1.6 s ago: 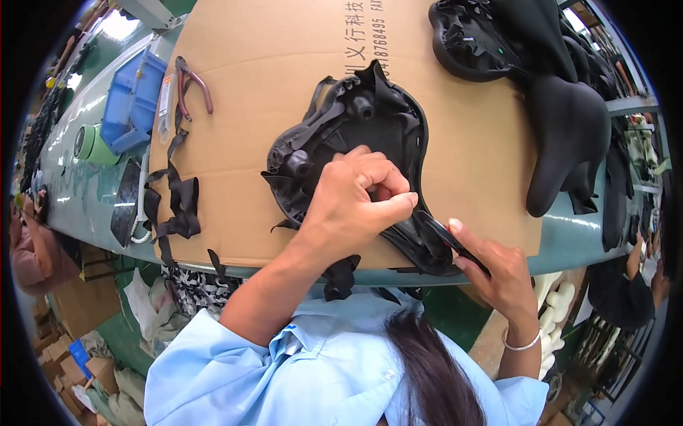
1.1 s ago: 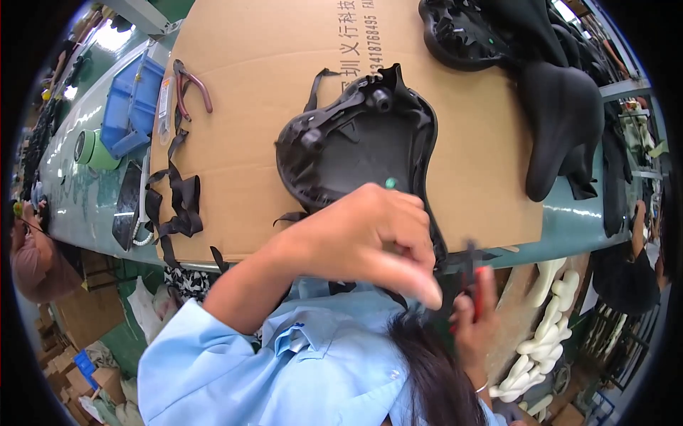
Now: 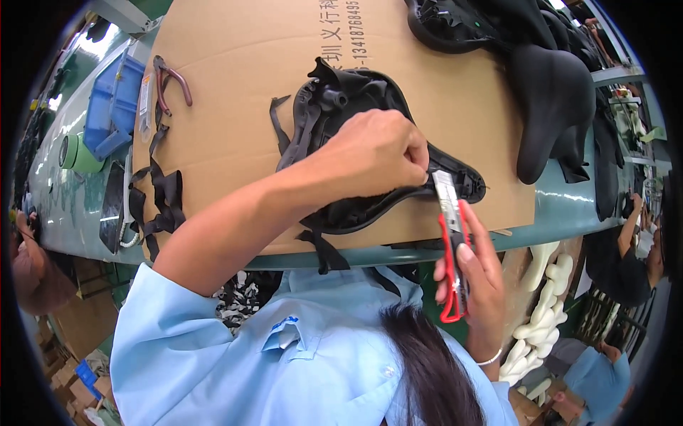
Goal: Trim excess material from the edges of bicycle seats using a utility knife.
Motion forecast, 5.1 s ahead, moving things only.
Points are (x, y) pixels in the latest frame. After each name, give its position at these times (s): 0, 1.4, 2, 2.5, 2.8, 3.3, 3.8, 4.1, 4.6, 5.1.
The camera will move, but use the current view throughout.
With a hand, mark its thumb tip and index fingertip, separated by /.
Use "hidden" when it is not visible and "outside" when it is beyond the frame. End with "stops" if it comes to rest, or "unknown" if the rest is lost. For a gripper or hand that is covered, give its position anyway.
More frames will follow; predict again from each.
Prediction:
red utility knife: (452, 247) (454, 182) (418, 192) (408, 157) (404, 133) (419, 159) (397, 219) (443, 156) (439, 216) (443, 253)
black bicycle seat with green sticker: (361, 160) (315, 159) (305, 164) (304, 130) (302, 147) (314, 133) (301, 119) (353, 211) (355, 237) (361, 227)
long black trim strip: hidden hidden hidden (317, 53) (319, 53) (321, 54) (324, 54) (299, 119) (296, 61) (254, 83)
left hand: (414, 178)/(405, 169) (384, 167)/(373, 167) (344, 143)/(342, 164) outside/(331, 1) (384, 74)/(356, 69) (352, 100)/(352, 88) (309, 13)/(305, 22) (274, 88)/(294, 108) outside/(217, 3) (185, 48)/(184, 46)
right hand: (463, 247)/(460, 207) (450, 201)/(456, 149) (433, 215)/(435, 164) (416, 180)/(421, 126) (406, 161)/(407, 109) (424, 178)/(411, 126) (398, 231)/(404, 184) (451, 178)/(430, 130) (452, 254)/(443, 197) (422, 274)/(451, 235)

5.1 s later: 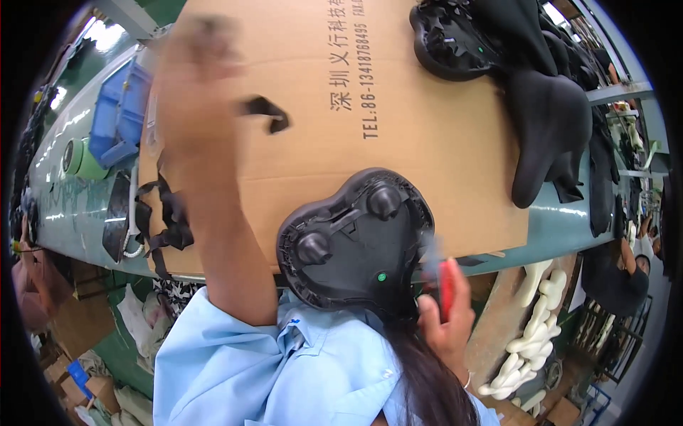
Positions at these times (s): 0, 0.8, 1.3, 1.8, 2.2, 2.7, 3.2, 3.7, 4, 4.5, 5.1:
red utility knife: (439, 279) (473, 224) (473, 231) (455, 213) (404, 157) (432, 241) (477, 267) (429, 242) (473, 248) (404, 265) (432, 210)
black bicycle seat with green sticker: (457, 40) (457, 40) (405, 74) (340, 148) (333, 157) (332, 155) (339, 156) (334, 155) (335, 155) (347, 180) (344, 191)
long black trim strip: (261, 110) (244, 88) stops
left hand: (193, 75)/(192, 71) outside/(337, 3) (385, 56)/(364, 21) (388, 146)/(365, 145) (372, 151)/(359, 160) (372, 149)/(363, 149) (377, 262)/(382, 245) (366, 194)/(358, 189) (366, 200)/(357, 199) (409, 177)/(401, 176) (339, 110)/(329, 103)
right hand: (418, 299)/(447, 262) (456, 224)/(466, 209) (453, 229)/(464, 214) (433, 230)/(447, 211) (419, 191)/(420, 137) (443, 265)/(435, 222) (458, 282)/(481, 252) (439, 259)/(410, 229) (479, 264)/(452, 234) (411, 266)/(406, 225) (430, 214)/(429, 193)

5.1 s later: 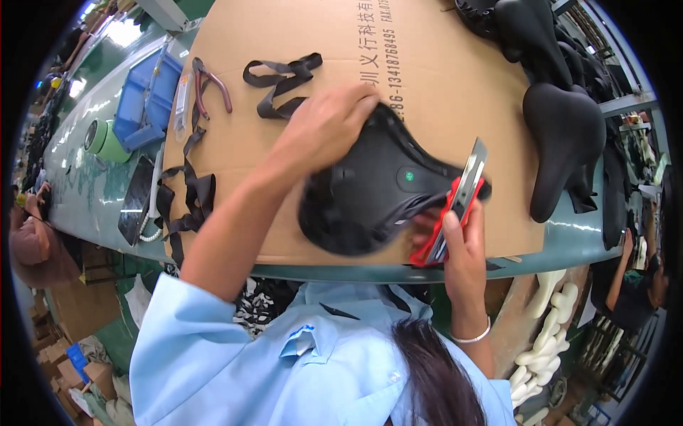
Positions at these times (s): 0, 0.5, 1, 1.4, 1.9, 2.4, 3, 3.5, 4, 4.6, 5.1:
red utility knife: (456, 207) (479, 195) (495, 217) (457, 181) (456, 215) (453, 207) (455, 177) (424, 215) (444, 214) (469, 206) (451, 236)
black bicycle seat with green sticker: (376, 181) (387, 175) (395, 181) (369, 190) (359, 191) (360, 169) (362, 139) (382, 133) (345, 160) (365, 200) (357, 241)
long black trim strip: hidden hidden hidden hidden hidden hidden hidden (405, 51) (379, 104) (358, 149) (341, 105)
left hand: (374, 106)/(364, 99) (428, 159)/(412, 160) (386, 114)/(373, 115) (385, 168)/(360, 175) (412, 205)/(406, 211) (415, 185)/(413, 183) (443, 94)/(418, 96) outside/(435, 18) (412, 157)/(400, 148) (303, 110)/(312, 144) (312, 23)/(318, 55)
right hand: (454, 210)/(453, 191) (482, 203)/(482, 173) (484, 252)/(488, 200) (439, 207)/(469, 159) (473, 248)/(456, 202) (465, 229)/(468, 185) (457, 200)/(467, 151) (426, 235)/(440, 188) (444, 226)/(434, 183) (471, 226)/(472, 179) (461, 269)/(454, 216)

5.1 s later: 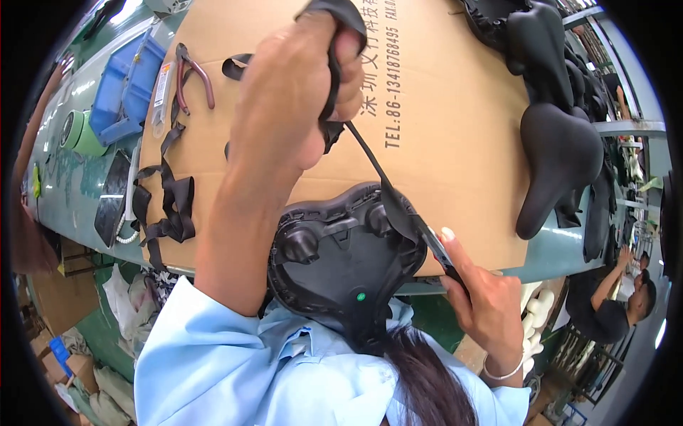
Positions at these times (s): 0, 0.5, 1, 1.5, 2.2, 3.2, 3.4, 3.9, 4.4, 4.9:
red utility knife: (440, 253) (475, 278) (474, 209) (434, 220) (530, 201) (490, 224) (432, 287) (480, 248) (449, 242) (443, 314)
black bicycle seat with green sticker: (348, 264) (366, 265) (376, 240) (369, 241) (370, 161) hidden hidden hidden hidden hidden
plain black bicycle seat: (558, 157) (558, 157) (558, 157) (558, 157) (558, 157) (522, 140) (417, 166) (384, 184) (387, 187) (398, 191)
long black trim strip: (339, 112) (332, 68) (269, 132) stops
left hand: (319, 16)/(322, 55) (331, 92)/(319, 68) (405, 202)/(394, 186) (396, 192)/(389, 190) (350, 117)/(344, 112) (482, 70)/(471, 81) (398, 130)/(396, 113) (433, 213)/(418, 212) (419, 221)/(408, 223) (424, 227)/(417, 219)
right hand: (446, 286)/(445, 236) (417, 292)/(458, 251) (457, 230)/(479, 189) (449, 260)/(445, 215) (444, 227)/(456, 202) (500, 228)/(518, 227) (444, 271)/(456, 266) (464, 261)/(480, 240) (451, 268)/(465, 228) (434, 337)/(456, 303)

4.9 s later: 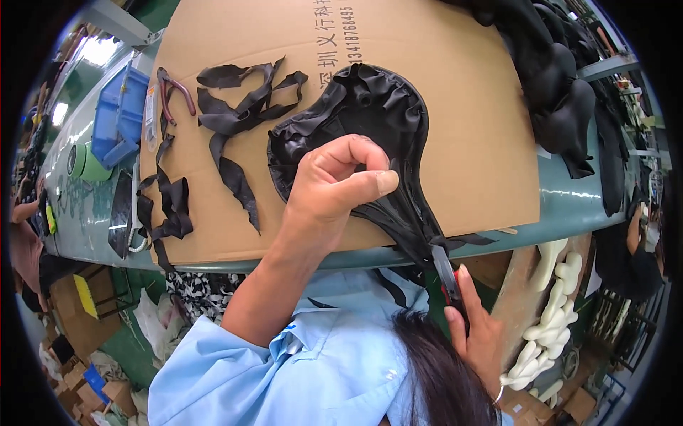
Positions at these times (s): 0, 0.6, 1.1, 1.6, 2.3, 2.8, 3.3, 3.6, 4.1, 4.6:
red utility knife: (449, 282) (443, 277) (437, 251) (481, 261) (409, 264) (449, 181) (461, 174) (419, 181) (439, 192) (411, 158)
plain black bicycle seat: (361, 151) (383, 164) (368, 159) (365, 163) (385, 159) (370, 154) (337, 154) (331, 152) (345, 146) (309, 173)
left hand: (391, 180)/(381, 173) (369, 161)/(371, 158) (384, 205)/(382, 198) (390, 201)/(380, 194) (437, 162)/(430, 160) (332, 91)/(320, 87) (375, 165)/(381, 138) (378, 171)/(368, 173) (322, 114)/(319, 112) (355, 152)/(341, 150)
right hand: (444, 309)/(461, 267) (444, 292)/(463, 259) (446, 274)/(442, 244) (485, 275)/(465, 240) (421, 259)/(417, 219) (430, 187)/(438, 166) (456, 190)/(467, 152) (450, 229)/(434, 170) (456, 231)/(448, 179) (444, 183)/(414, 143)

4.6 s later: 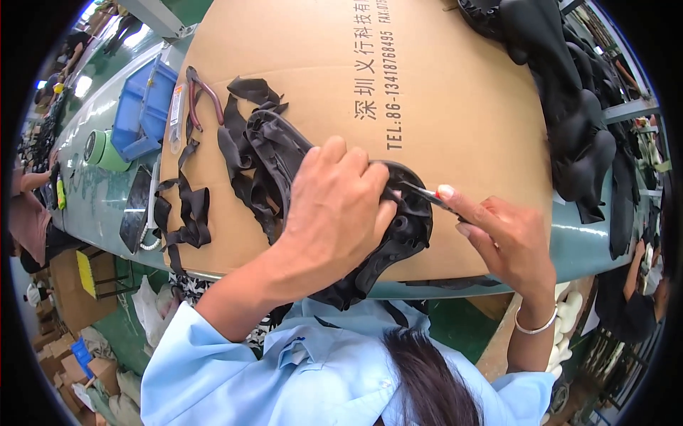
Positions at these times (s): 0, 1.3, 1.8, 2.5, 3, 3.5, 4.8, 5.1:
red utility knife: (438, 200) (425, 276) (441, 264) (458, 231) (449, 285) (463, 213) (530, 266) (531, 230)
plain black bicycle seat: (341, 208) (391, 220) (342, 205) (354, 278) (366, 271) (354, 253) hidden hidden
plain black bicycle seat: (584, 166) (584, 166) (584, 166) (584, 166) (584, 166) (584, 166) (593, 155) (425, 200)
long black trim strip: hidden (376, 106) (407, 173) (365, 184) (287, 116) (323, 147) stops
left hand: (385, 188)/(372, 184) (435, 89)/(463, 109) (408, 173)/(386, 171) (369, 148)/(366, 210) (158, 38)/(185, 76) (345, 170)/(321, 145) (573, 179)/(565, 135) (373, 179)/(414, 146)
right hand: (464, 226)/(443, 188) (426, 302)/(445, 257) (440, 282)/(439, 238) (473, 250)/(456, 207) (445, 318)/(464, 271) (424, 242)/(474, 196) (537, 258)/(541, 247) (535, 230)/(537, 212)

